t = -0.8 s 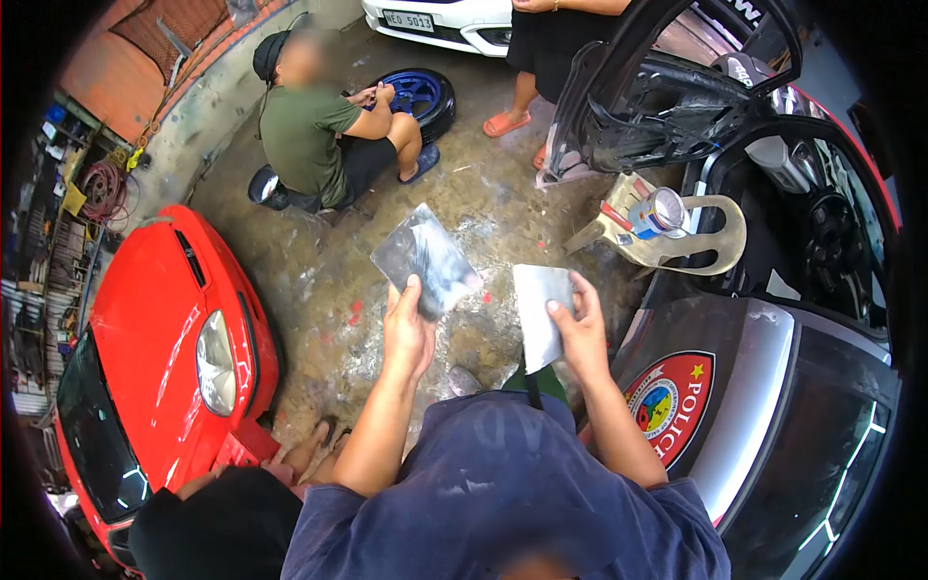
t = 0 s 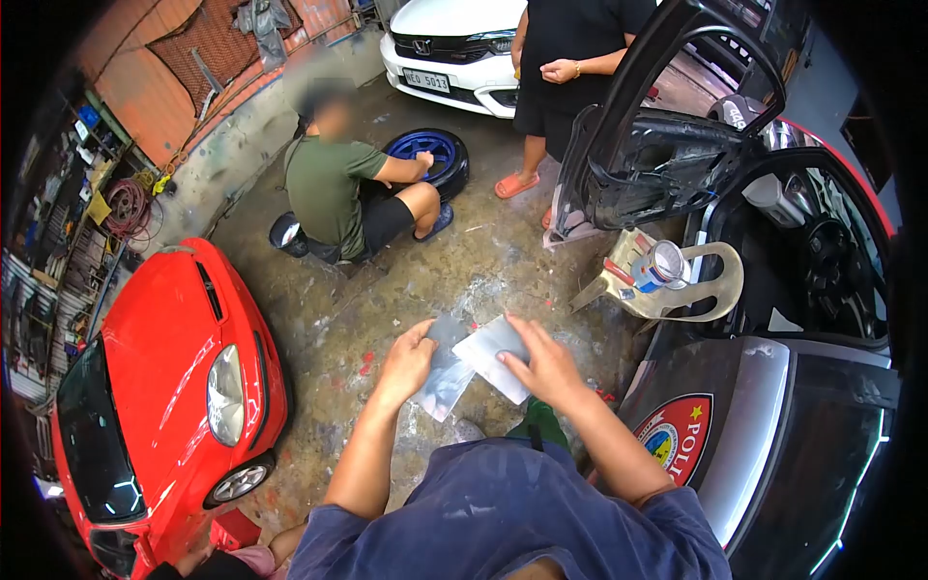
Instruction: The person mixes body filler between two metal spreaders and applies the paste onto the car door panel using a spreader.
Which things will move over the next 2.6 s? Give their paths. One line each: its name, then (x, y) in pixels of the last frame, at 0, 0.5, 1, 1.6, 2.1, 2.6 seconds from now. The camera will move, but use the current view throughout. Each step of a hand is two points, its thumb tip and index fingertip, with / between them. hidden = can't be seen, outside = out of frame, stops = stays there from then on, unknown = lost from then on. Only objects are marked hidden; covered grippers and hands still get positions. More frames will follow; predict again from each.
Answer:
dark gray metal spreader: (442, 368) (422, 319) (384, 352) (381, 369) (380, 365) (385, 359)
light silver metal spreader: (496, 357) (513, 384) (502, 402) (492, 406) (492, 402) (475, 403)
left hand: (432, 345)/(442, 328) (399, 322)/(397, 301) (372, 314)/(386, 315) (353, 331)/(381, 341) (354, 326)/(383, 335) (362, 317)/(389, 325)
right hand: (506, 359)/(512, 317) (522, 377)/(534, 344) (509, 391)/(512, 369) (502, 396)/(508, 371) (498, 398)/(508, 370) (481, 397)/(491, 362)

